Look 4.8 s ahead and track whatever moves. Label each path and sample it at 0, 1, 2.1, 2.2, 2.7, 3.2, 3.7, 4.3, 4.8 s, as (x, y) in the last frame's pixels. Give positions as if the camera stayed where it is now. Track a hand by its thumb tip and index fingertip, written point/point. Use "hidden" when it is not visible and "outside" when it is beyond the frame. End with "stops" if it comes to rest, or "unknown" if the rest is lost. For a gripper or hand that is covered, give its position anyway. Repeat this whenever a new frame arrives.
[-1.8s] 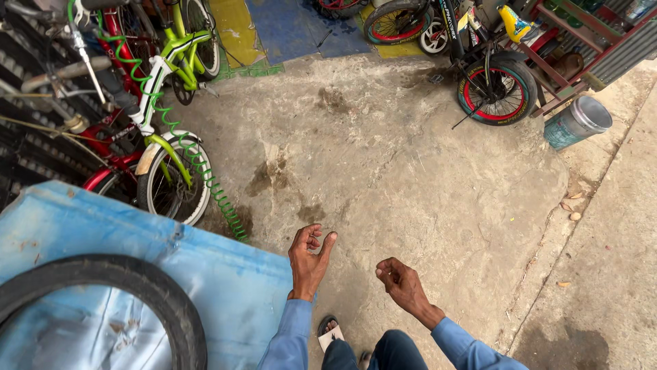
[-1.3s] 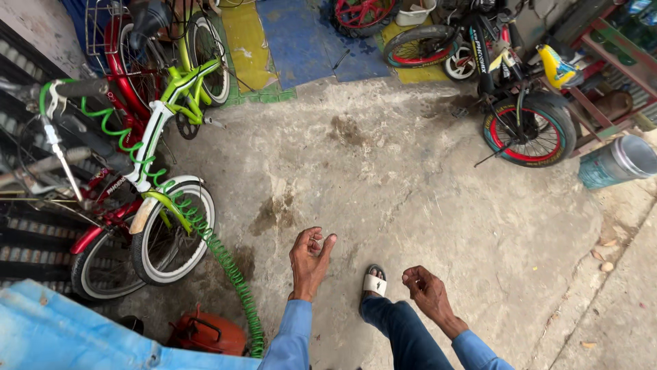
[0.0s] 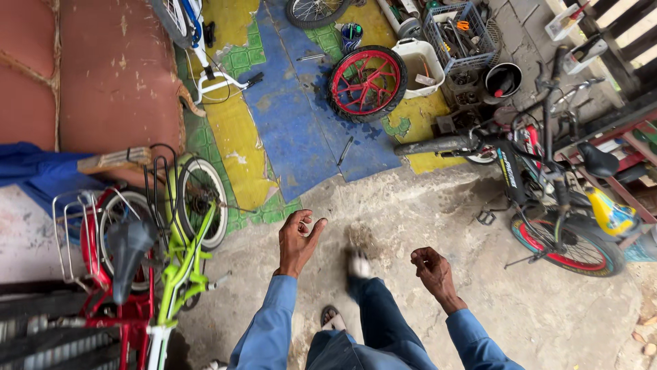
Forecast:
left hand: (325, 223)/(311, 212) (344, 21)/(339, 14) (334, 50)/(337, 44) (332, 59)/(336, 54) (323, 92)/(339, 82) (318, 113)/(335, 106) (320, 95)/(335, 96) (333, 80)/(346, 72) (334, 78)/(347, 68)
right hand: (412, 254)/(413, 256) (371, 29)/(376, 30) (364, 79)/(367, 83) (366, 88)/(368, 90) (382, 107)/(396, 102) (386, 117)/(400, 116) (385, 118)/(402, 117) (385, 111)/(400, 109) (388, 114)/(399, 118)

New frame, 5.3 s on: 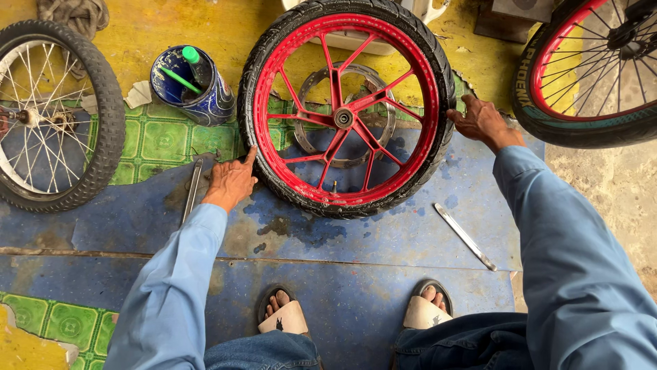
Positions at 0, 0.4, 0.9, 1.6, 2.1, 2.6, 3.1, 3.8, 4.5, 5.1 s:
red motorcycle wheel with brake disc: (345, 110) (345, 110) (345, 110) (345, 110) (345, 110) (344, 110) (347, 112) (354, 144) (303, 183) (287, 195)
left hand: (259, 180)/(255, 139) (258, 187)/(257, 148) (255, 187)/(256, 150) (253, 188)/(256, 151) (253, 182)/(249, 146) (262, 142)/(228, 115) (270, 152)/(236, 128) (354, 176)/(336, 139) (328, 267)/(340, 198) (289, 287)/(301, 240)
right hand: (444, 109)/(461, 96) (448, 114)/(461, 103) (449, 129)/(460, 114) (449, 132)/(459, 116) (446, 122)/(458, 108) (428, 70)/(455, 61) (418, 78)/(446, 68) (426, 118)/(475, 88) (406, 162)/(400, 75) (370, 259)/(327, 215)

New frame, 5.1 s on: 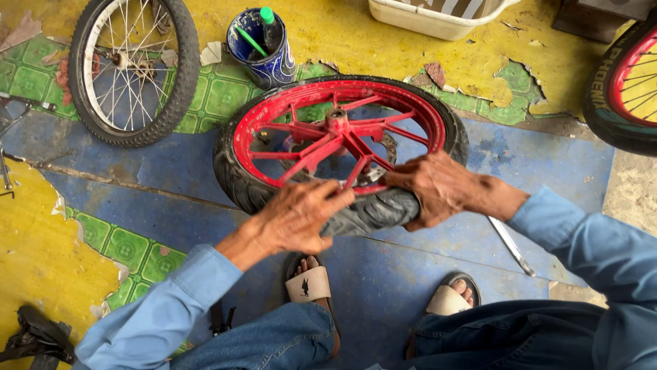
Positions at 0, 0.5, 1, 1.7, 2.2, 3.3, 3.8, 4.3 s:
red motorcycle wheel with brake disc: (340, 149) (368, 179) (396, 92) (399, 98) (402, 100) (405, 91) stops
green-handled brush: (251, 42) (251, 42) (251, 42) (251, 42) (251, 42) (251, 42) (262, 58) (263, 38)
left hand: (328, 238)/(347, 194) (319, 217)/(349, 151) (294, 66)/(287, 48) (326, 47)/(310, 55) (332, 50)/(317, 63) (249, 56)/(247, 32) (256, 66)/(249, 60) (271, 45)/(262, 43)
right hand: (409, 227)/(374, 178) (444, 217)/(415, 163) unknown

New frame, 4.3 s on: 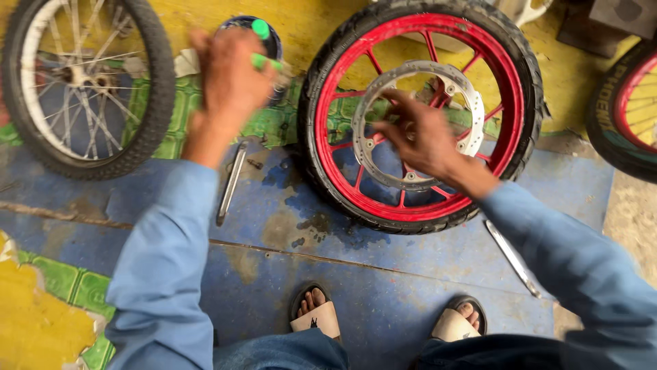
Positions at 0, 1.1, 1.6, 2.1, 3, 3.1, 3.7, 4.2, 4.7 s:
green-handled brush: (266, 65) (361, 45) (358, 37) (545, 44) (234, 55) (236, 59) (326, 129) (446, 220) (537, 143)
left hand: (270, 66)/(259, 64) (316, 167)/(303, 132) (324, 168)/(305, 133) (320, 163)/(301, 136) (247, 190)/(251, 163) (248, 188)/(251, 164) (248, 210)/(252, 175) (321, 180)/(312, 135) (323, 186)/(314, 143)
right hand: (378, 130)/(383, 93) (350, 48)/(348, 49) (357, 45)/(352, 39) (526, 43)/(534, 67) (235, 62)/(231, 52) (241, 64)/(233, 54) (325, 142)/(318, 138) (435, 225)/(430, 220) (515, 148)/(516, 143)

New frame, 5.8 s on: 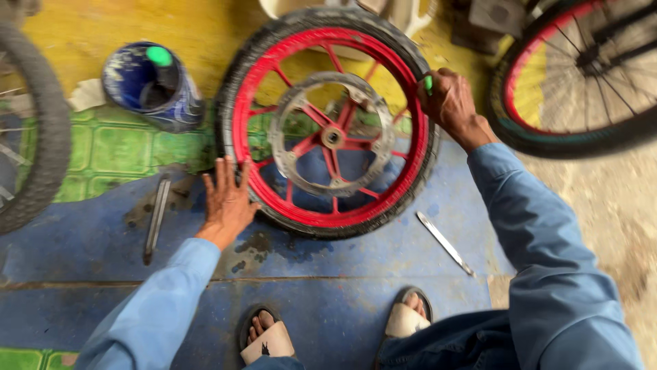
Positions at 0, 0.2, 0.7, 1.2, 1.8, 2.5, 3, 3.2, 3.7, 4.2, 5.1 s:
green-handled brush: (427, 84) (349, 60) (136, 86) (161, 67) (430, 58) (400, 198) (356, 233) (342, 236) (364, 222) (432, 166) (420, 179)
left hand: (261, 205)/(245, 158) (262, 197)/(246, 156) (260, 179)/(255, 153) (256, 196)/(254, 156) (257, 201)/(248, 151) (247, 200)/(244, 156) (246, 210)/(246, 174) (243, 212)/(243, 185) (248, 223)/(251, 207) (230, 233)/(252, 196) (225, 194)/(232, 153)
right hand: (417, 85)/(422, 84) (329, 60)/(324, 56) (123, 88)/(107, 77) (154, 75)/(151, 69) (420, 60)/(419, 55) (403, 193)/(401, 190) (360, 237)/(353, 232) (347, 238)/(334, 231) (377, 226)/(373, 222) (422, 172)/(423, 172) (409, 181)/(412, 176)

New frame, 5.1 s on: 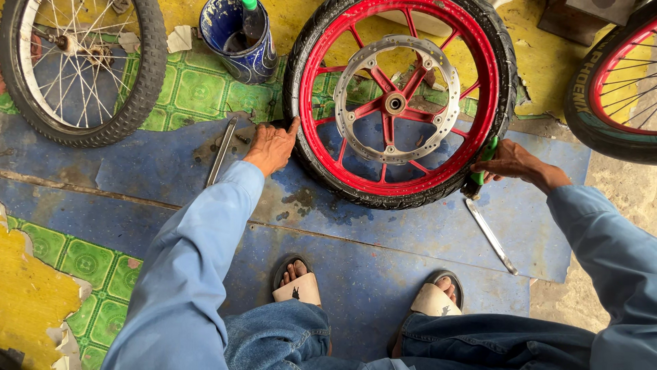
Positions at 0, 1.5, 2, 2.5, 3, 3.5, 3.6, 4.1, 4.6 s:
green-handled brush: (481, 166) (481, 165) (482, 166) (481, 165) (480, 166) (482, 165) (482, 164) (483, 139) (462, 95)
left hand: (284, 151)/(297, 113) (289, 163)/(301, 129) (289, 168)/(299, 132) (288, 170)/(298, 132) (288, 172)/(297, 134) (288, 169)/(299, 133) (288, 169)/(299, 133) (323, 145)/(311, 119) (348, 97)/(334, 95)
right hand: (469, 166)/(473, 163) (469, 166)/(473, 163) (471, 167)/(475, 163) (471, 166)/(476, 164) (469, 168)/(475, 163) (473, 166)/(476, 159) (473, 166)/(476, 160) (468, 127)/(463, 136) (455, 85)/(458, 101)

